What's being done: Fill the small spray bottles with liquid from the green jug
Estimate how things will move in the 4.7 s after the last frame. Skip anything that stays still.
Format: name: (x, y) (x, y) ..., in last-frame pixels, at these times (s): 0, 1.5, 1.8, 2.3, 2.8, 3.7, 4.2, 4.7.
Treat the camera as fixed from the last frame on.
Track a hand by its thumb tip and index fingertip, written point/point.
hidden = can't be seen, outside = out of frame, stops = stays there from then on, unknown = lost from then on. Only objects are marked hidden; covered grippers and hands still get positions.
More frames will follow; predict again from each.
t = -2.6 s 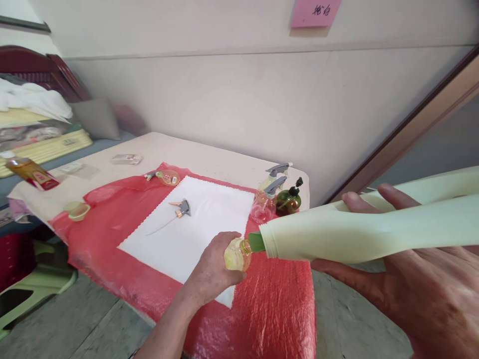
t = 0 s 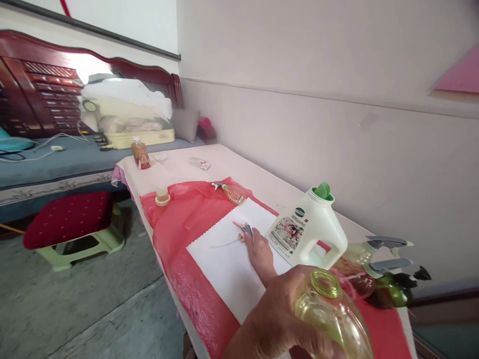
round yellow spray bottle: (331, 317) (341, 323) (348, 335) (348, 340) (353, 341) (353, 335) (348, 333) (358, 340)
gray and peach spray head: (246, 231) hidden outside (442, 347) (421, 334) (472, 350) (424, 332) (449, 342)
left hand: outside/(338, 286) (346, 348)/(343, 298) outside/(353, 309) outside/(350, 311) outside/(356, 313) outside/(352, 312) (346, 351)/(348, 306) (351, 356)/(356, 309)

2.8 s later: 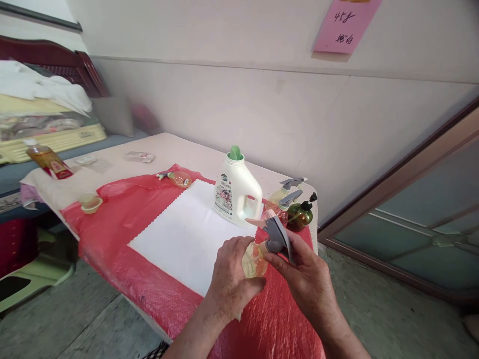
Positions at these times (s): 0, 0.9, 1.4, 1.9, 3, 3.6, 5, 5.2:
round yellow spray bottle: (254, 260) (254, 257) (252, 257) (257, 258) (255, 259) (256, 262) (281, 267) (279, 261)
gray and peach spray head: (275, 235) (291, 232) (278, 234) (286, 234) (275, 234) (271, 231) (324, 226) (326, 225)
left hand: (256, 278)/(257, 241) (256, 275)/(254, 241) (253, 269)/(251, 238) (256, 271)/(255, 238) (254, 272)/(257, 241) (271, 278)/(251, 229) (269, 247)/(274, 243) (280, 256)/(264, 240)
right hand: (267, 251)/(270, 230) (274, 245)/(272, 229) (266, 249)/(261, 238) (273, 246)/(273, 236) (267, 251)/(262, 239) (271, 245)/(257, 240) (320, 240)/(313, 226) (321, 238)/(314, 227)

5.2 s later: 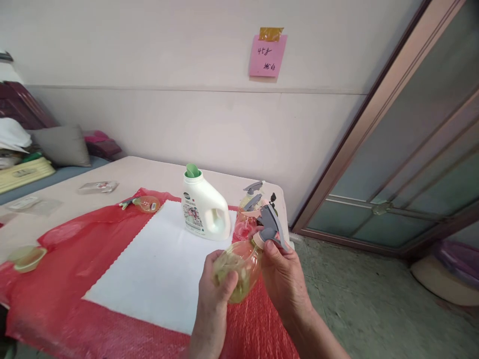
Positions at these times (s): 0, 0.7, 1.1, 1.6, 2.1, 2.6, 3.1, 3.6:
round yellow spray bottle: (237, 270) (248, 266) (256, 271) (247, 263) (245, 263) (250, 270) (244, 265) (279, 237)
gray and peach spray head: (269, 225) (284, 226) (288, 222) (284, 219) (278, 215) (277, 215) (276, 216) (293, 216)
left hand: (236, 266)/(228, 252) (229, 273)/(225, 246) (247, 278)/(251, 255) (229, 261)/(228, 243) (258, 286)/(223, 250) (235, 264)/(246, 254) (257, 285)/(227, 249) (230, 259)/(222, 255)
right hand: (266, 239)/(262, 229) (277, 235)/(272, 229) (283, 234)/(277, 231) (281, 229)/(274, 228) (280, 227)/(270, 224) (281, 229)/(268, 224) (280, 233)/(265, 229) (286, 224)/(288, 218)

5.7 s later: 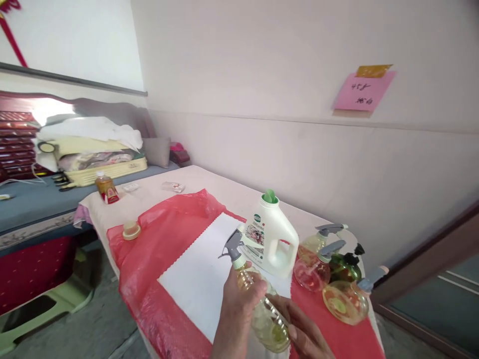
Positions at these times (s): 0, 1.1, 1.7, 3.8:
ribbed yellow spray bottle: (264, 311) outside outside (270, 312)
gray and green spray head: (234, 246) (313, 298) (326, 313) (211, 253)
left hand: (266, 277)/(253, 263) outside/(335, 341) outside (293, 358)/(285, 314)

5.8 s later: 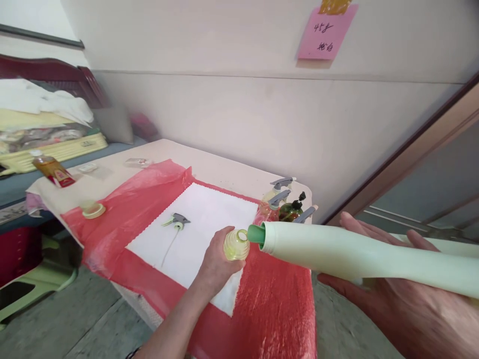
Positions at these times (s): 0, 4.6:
pale green detergent jug: (374, 254) (381, 273)
ribbed yellow spray bottle: (237, 245) (242, 263)
left hand: (239, 260)/(233, 228) (240, 282)/(248, 252)
right hand: (332, 266)/(328, 219) (358, 287)/(317, 261)

